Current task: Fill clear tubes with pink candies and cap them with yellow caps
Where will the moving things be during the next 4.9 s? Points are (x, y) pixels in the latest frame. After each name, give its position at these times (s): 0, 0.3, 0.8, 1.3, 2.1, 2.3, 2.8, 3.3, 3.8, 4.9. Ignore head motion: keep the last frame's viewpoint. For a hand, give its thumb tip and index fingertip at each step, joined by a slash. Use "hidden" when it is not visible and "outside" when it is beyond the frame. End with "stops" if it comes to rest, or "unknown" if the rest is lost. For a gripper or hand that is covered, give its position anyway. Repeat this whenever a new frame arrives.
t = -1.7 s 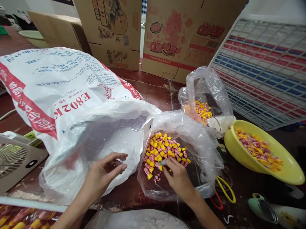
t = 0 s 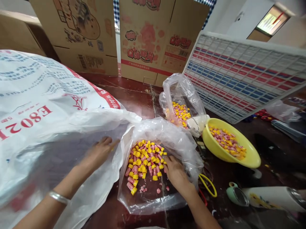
clear tube: (102, 157) (98, 162) (87, 209) (112, 228) (104, 165) (104, 174) (101, 211) (114, 197) (97, 155) (96, 217)
yellow cap with pink candy: (104, 156) (99, 162) (89, 203) (113, 227) (105, 165) (105, 173) (103, 207) (114, 193) (99, 153) (96, 210)
clear tube: hidden hidden (105, 193) (130, 212) hidden hidden hidden hidden hidden (110, 211)
yellow cap with pink candy: hidden hidden (144, 170) (129, 190) hidden hidden hidden hidden hidden (111, 199)
clear tube: hidden hidden hidden hidden hidden hidden (121, 203) (125, 202) hidden (118, 215)
yellow cap with pink candy: hidden hidden hidden hidden hidden hidden (126, 185) (124, 191) hidden (120, 201)
left hand: (108, 146)/(119, 140) (96, 161)/(104, 158) (107, 199)/(110, 192) (121, 204)/(134, 198) (104, 163)/(113, 159) (106, 162)/(113, 162) (125, 204)/(126, 201) (135, 201)/(135, 194) (94, 154)/(100, 155) (120, 212)/(128, 202)
right hand: (167, 164)/(162, 160) (158, 168)/(157, 165) (148, 169)/(148, 165) (134, 198)/(127, 184) (166, 171)/(164, 167) (165, 173)/(163, 174) (128, 187)/(126, 179) (116, 225)/(123, 180) (157, 178)/(155, 172) outside/(113, 193)

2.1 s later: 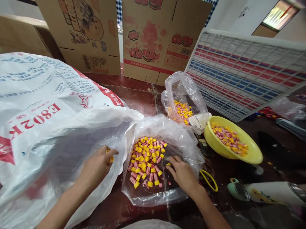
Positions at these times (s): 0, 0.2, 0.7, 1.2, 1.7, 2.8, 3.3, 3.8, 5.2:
clear tube: (110, 160) (110, 167) (109, 199) (120, 186) (103, 150) (105, 202) hidden hidden hidden
yellow cap with pink candy: (111, 160) (111, 167) (111, 195) (121, 182) (104, 149) (105, 196) hidden hidden hidden
clear tube: hidden hidden (126, 192) (130, 191) hidden (125, 202) hidden hidden hidden
yellow cap with pink candy: hidden hidden (131, 176) (129, 181) hidden (126, 190) hidden hidden hidden
left hand: (110, 158)/(118, 154) (112, 157)/(118, 157) (131, 192)/(131, 192) (140, 190)/(139, 184) (100, 149)/(105, 151) (126, 198)/(133, 191) unknown
right hand: (169, 166)/(166, 163) (168, 169)/(165, 169) (133, 177)/(131, 170) (123, 211)/(128, 171) (160, 173)/(158, 168) (113, 223)/(119, 182) unknown

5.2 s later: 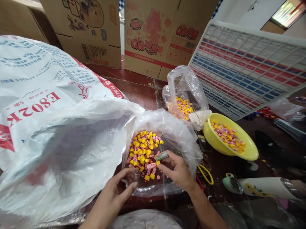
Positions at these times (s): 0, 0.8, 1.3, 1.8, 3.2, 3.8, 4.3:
clear tube: (132, 177) (136, 176) (136, 173) (128, 188) (139, 185) (122, 185) (108, 186)
yellow cap with pink candy: (154, 165) (148, 174) (148, 173) hidden hidden hidden hidden
yellow cap with pink candy: hidden hidden hidden hidden (140, 173) (123, 179) (108, 184)
left hand: (138, 182)/(136, 173) (141, 169)/(138, 183) (144, 174)/(142, 170) (133, 179)/(133, 170) (143, 180)/(147, 166) (107, 139)/(114, 140) (126, 181)/(127, 175)
right hand: (158, 165)/(158, 162) (156, 171)/(154, 167) (153, 176)/(150, 171) (200, 109)/(200, 105) (130, 197)/(137, 168) (163, 158)/(161, 158) (159, 159)/(155, 162)

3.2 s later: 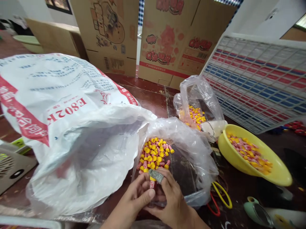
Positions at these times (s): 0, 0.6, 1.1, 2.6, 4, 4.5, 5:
clear tube: (152, 193) (134, 191) (121, 189) hidden (133, 203) hidden hidden
yellow cap with pink candy: (153, 181) (136, 184) (121, 187) (125, 147) (131, 189) hidden hidden
clear tube: hidden hidden (134, 184) hidden (140, 198) hidden hidden
yellow cap with pink candy: hidden hidden (165, 171) hidden (138, 181) hidden hidden
left hand: (156, 188)/(159, 174) (121, 142)/(127, 144) (138, 186)/(138, 181) (126, 149)/(124, 150) (149, 182)/(153, 181) unknown
right hand: (141, 204)/(150, 175) (174, 167)/(172, 168) (171, 168)/(167, 170) (167, 176)/(166, 176) (149, 190)/(145, 174) (151, 155)/(152, 149) (160, 161)/(164, 164)

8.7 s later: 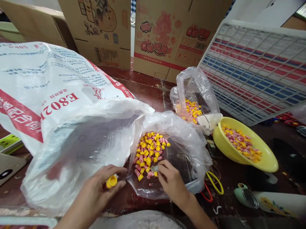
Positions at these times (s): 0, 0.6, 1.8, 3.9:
clear tube: (109, 184) (127, 185) (111, 140) outside
yellow cap with pink candy: (112, 182) (129, 181) (111, 139) outside
clear tube: (122, 176) (140, 188) hidden outside
yellow cap with pink candy: (153, 174) (142, 174) (115, 137) outside
left hand: (125, 178)/(126, 173) (145, 182)/(144, 181) (120, 141)/(116, 143) outside
right hand: (159, 173)/(154, 176) (140, 191)/(141, 173) (158, 163)/(153, 162) (120, 200)/(121, 197)

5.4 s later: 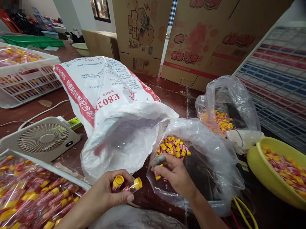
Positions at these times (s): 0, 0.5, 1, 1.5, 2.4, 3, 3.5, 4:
red and yellow scissors: (241, 215) (241, 215) (241, 215) (241, 215) (241, 215) (256, 216) (190, 193) (182, 188)
clear tube: (116, 185) (124, 185) (128, 182) (135, 185) hidden (152, 171) (150, 174) (148, 174)
yellow cap with pink candy: (118, 181) (127, 182) (130, 179) (136, 183) hidden (153, 167) (151, 170) (148, 170)
clear tube: (130, 188) (139, 189) (142, 182) (148, 185) hidden (165, 173) (163, 175) (160, 175)
yellow cap with pink candy: (137, 184) (146, 186) (150, 182) (156, 186) hidden (167, 170) (166, 171) (163, 171)
left hand: (135, 197)/(132, 190) (146, 195)/(144, 192) (148, 188)/(144, 182) (153, 190)/(152, 186) unknown
right hand: (152, 168)/(152, 169) (151, 179)/(158, 188) (168, 168)/(167, 170) (158, 185)/(162, 183) (280, 187)/(274, 190) (257, 212)/(264, 219) (191, 196)/(187, 182) (189, 202)/(181, 181)

